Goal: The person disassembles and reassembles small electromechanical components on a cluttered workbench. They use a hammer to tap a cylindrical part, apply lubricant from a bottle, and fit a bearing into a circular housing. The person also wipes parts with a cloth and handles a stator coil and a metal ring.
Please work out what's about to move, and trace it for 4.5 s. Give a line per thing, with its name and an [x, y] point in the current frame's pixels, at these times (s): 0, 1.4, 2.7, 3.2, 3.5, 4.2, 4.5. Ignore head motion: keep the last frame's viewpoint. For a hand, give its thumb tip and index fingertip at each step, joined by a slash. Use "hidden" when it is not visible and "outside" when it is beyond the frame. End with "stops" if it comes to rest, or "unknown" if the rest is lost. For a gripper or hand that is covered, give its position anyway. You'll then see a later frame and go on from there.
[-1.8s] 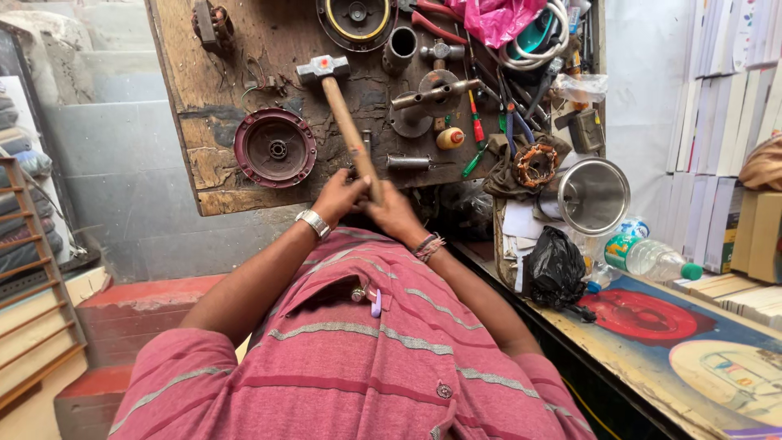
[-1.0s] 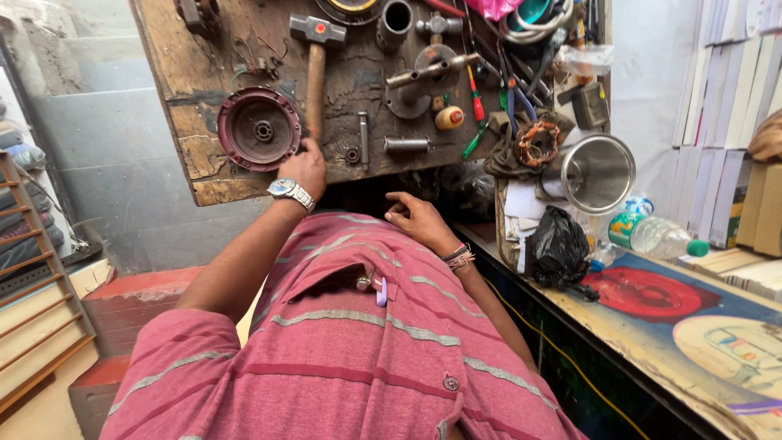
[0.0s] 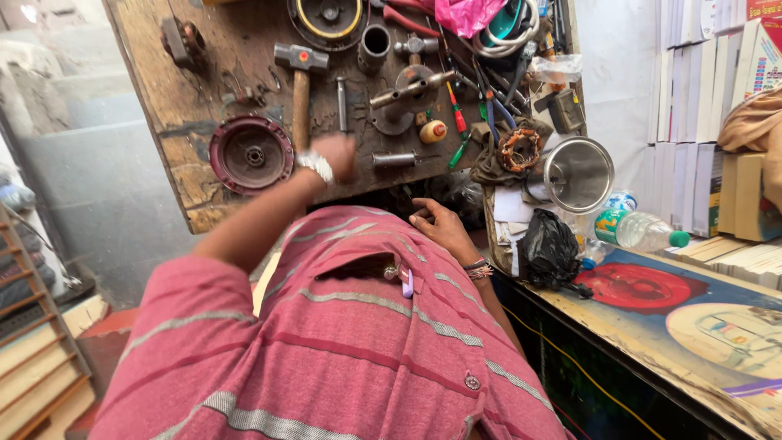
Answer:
small ball bearing: hidden [336, 107] [420, 83] [420, 83] [420, 83] [460, 82] [480, 81]
long metal tube: [412, 89] [483, 93] hidden [460, 106] stops
large dark maroon circular housing: [329, 16] [329, 16] [329, 16] [329, 6] outside [361, 56] [413, 84]
brass-coloured metal ring: [329, 12] [329, 12] [329, 12] [328, 4] outside [358, 51] [414, 82]
left hand: [359, 158]/[351, 147] [333, 112]/[331, 101] [427, 98]/[425, 29] [317, 9]/outside outside [325, 61]/[316, 23] [386, 79]/[377, 30]
right hand: [412, 219]/[415, 199] [486, 87]/[494, 78] [446, 184]/[453, 170] [426, 219]/[429, 210] [441, 216]/[443, 205] [443, 84]/[449, 59] [471, 97]/[490, 64]

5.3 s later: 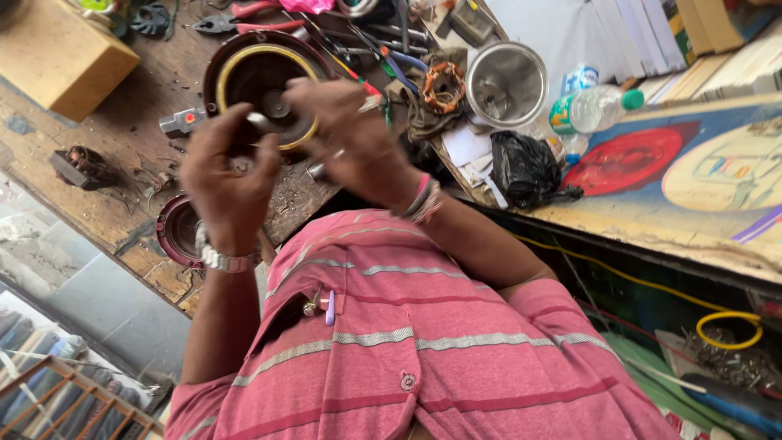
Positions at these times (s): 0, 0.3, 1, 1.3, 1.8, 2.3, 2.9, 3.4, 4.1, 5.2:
small ball bearing: [258, 121] [213, 131] [197, 169] [187, 154] [172, 155] [173, 160] [182, 199] hidden hidden hidden
copper-wound stator coil: [442, 88] [442, 88] [439, 83] [430, 96] [502, 165] [543, 173] [535, 178] stops
olive-brown cloth rag: [428, 115] [428, 115] [428, 115] [428, 115] [428, 115] [428, 115] [428, 92] [397, 21] [325, 180] [259, 180]
left hand: [267, 136]/[248, 111] [226, 145]/[198, 125] [211, 181]/[185, 169] [207, 162]/[178, 150] [194, 158]/[163, 139] [197, 166]/[160, 152] [192, 205]/[165, 187] [255, 88]/[250, 75] outside [246, 52]/[228, 39]
right hand: [312, 149]/[306, 106] [410, 128]/[415, 113] [424, 109]/[423, 51] [410, 116]/[414, 67] [476, 170]/[514, 143] [509, 179]/[552, 153] [431, 95]/[429, 86] outside [467, 177]/[447, 170] [316, 127]/[302, 113]

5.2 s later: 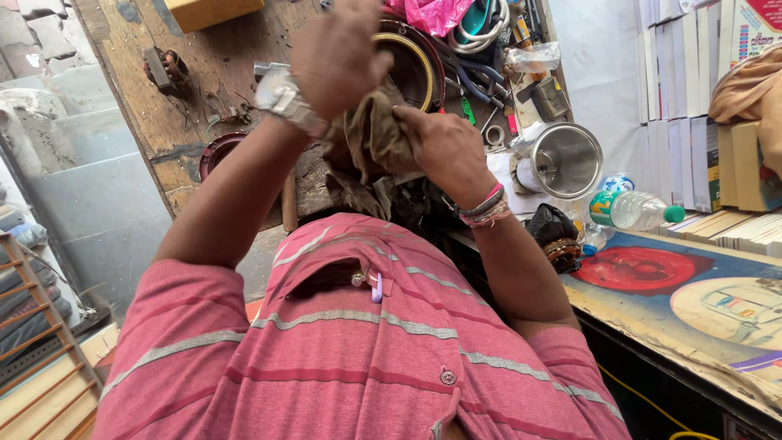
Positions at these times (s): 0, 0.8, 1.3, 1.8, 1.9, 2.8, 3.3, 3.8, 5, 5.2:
large wooden-handled hammer: [287, 189] [287, 189] [287, 189] [287, 189] [287, 189] [287, 189] [287, 189] [281, 123] [347, 73] [455, 102]
olive-brown cloth rag: [370, 147] [376, 140] [390, 140] [390, 145] [387, 147] [385, 142] [377, 141] [360, 145] stops
left hand: [377, 42]/[368, 25] [373, 97]/[385, 61] [387, 87]/[396, 78] [388, 86]/[403, 70] [390, 92]/[391, 87] [381, 81]/[399, 64] [385, 84]/[393, 71] [283, 105]/[272, 94] [382, 136]/[359, 84] [398, 144]/[343, 49]
right hand: [405, 128]/[398, 111] [398, 123]/[395, 113] [410, 133]/[421, 102] [412, 156]/[422, 148] [412, 154]/[422, 148] [445, 194]/[451, 178] [642, 373]/[665, 374] [669, 385]/[691, 378] [380, 182]/[387, 124] [436, 170]/[454, 128]

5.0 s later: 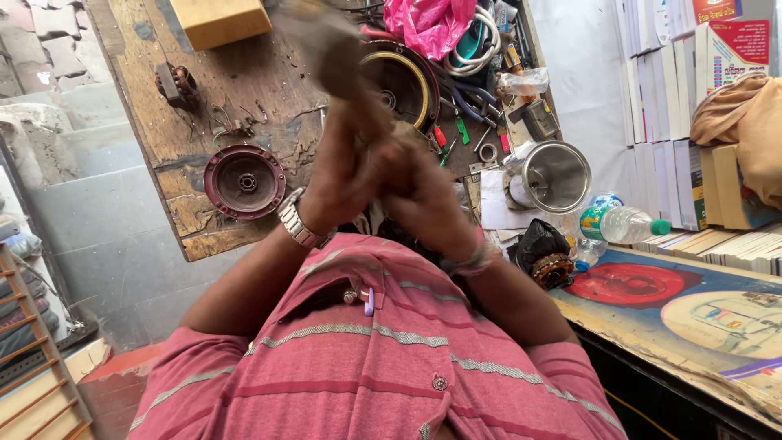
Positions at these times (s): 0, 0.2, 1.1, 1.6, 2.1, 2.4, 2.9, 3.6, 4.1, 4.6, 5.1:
large wooden-handled hammer: [352, 88] [451, 115] [442, 132] [432, 137] [425, 133] [433, 130] [455, 119] [424, 137] [522, 172] [473, 194] [479, 201]
olive-brown cloth rag: [379, 165] [379, 165] [368, 139] [370, 135] [369, 137] [373, 136] [377, 136] stops
left hand: [383, 147]/[362, 99] [396, 157]/[348, 68] [400, 161]/[352, 54] [399, 161]/[350, 54] [398, 161]/[348, 51] [398, 162]/[346, 52] [399, 163]/[348, 55] [395, 164]/[348, 52] [389, 169]/[356, 63] [348, 134]/[317, 84] [336, 131]/[312, 96]
right hand: [380, 191]/[387, 137] [432, 181]/[449, 142] [440, 190]/[455, 148] [437, 186]/[448, 155] [435, 181]/[447, 151] [429, 177]/[450, 138] [446, 175]/[463, 135] [432, 180]/[448, 151] [495, 202]/[514, 175] [466, 218]/[479, 188] [475, 221]/[487, 196]

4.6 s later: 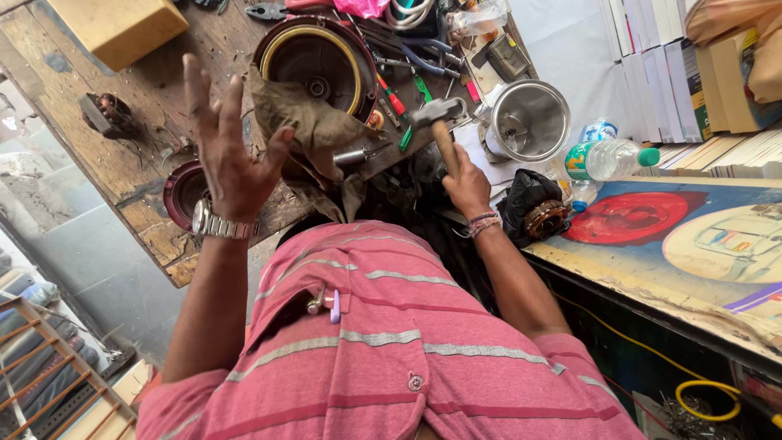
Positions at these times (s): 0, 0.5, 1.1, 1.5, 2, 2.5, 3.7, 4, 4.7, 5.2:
large dark maroon circular housing: [315, 75] [315, 75] [315, 75] [315, 75] [321, 68] [320, 67] [322, 58] [326, 60] [314, 66] [316, 59]
brass-coloured metal ring: [312, 75] [312, 75] [312, 75] [312, 75] [321, 70] [319, 68] [321, 61] [325, 63] [315, 67] [315, 64]
olive-brown cloth rag: [308, 130] [308, 130] [308, 130] [308, 130] [322, 124] [323, 126] [320, 135] [326, 133] [324, 126] [319, 129]
small pink-handled tool: [473, 92] [473, 92] hidden hidden hidden [370, 46] [307, 81] [311, 87] [309, 48] [302, 76]
left hand: [287, 123]/[236, 76] [271, 125]/[233, 92] [261, 128]/[239, 108] [290, 113]/[271, 90] [312, 82]/[294, 85] [309, 83]/[296, 83] [306, 76]/[297, 73] [309, 75]/[299, 71] [308, 84]/[293, 85] [306, 80]/[291, 87]
right hand: [448, 177]/[456, 143] [459, 177]/[466, 149] [465, 60]/[464, 66] [468, 45]/[472, 50] [467, 43]/[474, 31] [386, 50]/[386, 37] [323, 83]/[319, 69] [331, 93]/[324, 79] [336, 49]/[327, 33] [318, 74]/[313, 63]

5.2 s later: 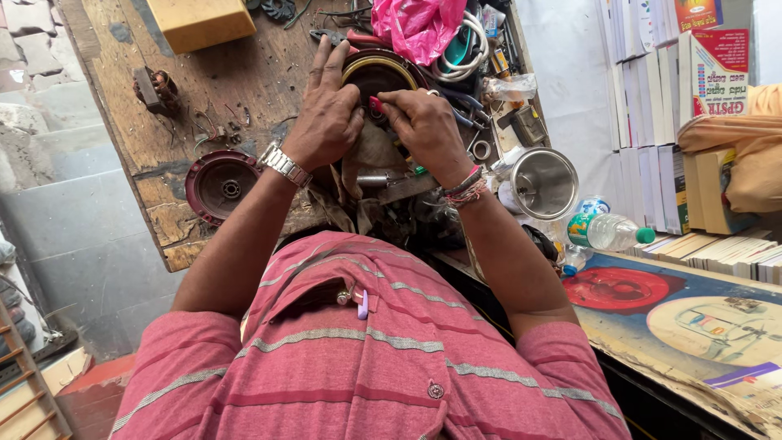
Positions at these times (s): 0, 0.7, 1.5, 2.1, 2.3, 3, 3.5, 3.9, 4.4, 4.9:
brass-coloured metal ring: [378, 97] [378, 94] [379, 93] [382, 104] [382, 104] [382, 104] [382, 104] [383, 97] [384, 100] [470, 62]
olive-brown cloth rag: [368, 153] [366, 153] [365, 157] [349, 159] [321, 175] [372, 212] [236, 39] [234, 32] stops
small pink-handled tool: [376, 105] [378, 112] [374, 117] [505, 101] [465, 127] hidden hidden hidden hidden hidden
left hand: [362, 108]/[347, 111] [358, 114]/[353, 115] [359, 128]/[359, 110] [335, 130]/[322, 125] [299, 150]/[281, 152] [344, 222]/[343, 178] [167, 58]/[163, 12] [355, 83]/[348, 61] [333, 102]/[337, 71] [327, 106]/[327, 76]
right hand: [383, 106]/[381, 95] [389, 116]/[383, 107] [391, 126]/[379, 118] [503, 109]/[505, 97] [470, 133]/[477, 119] [354, 215]/[345, 190] [374, 216]/[373, 197] [418, 154]/[447, 118] [347, 142]/[391, 54] [443, 109]/[471, 52]

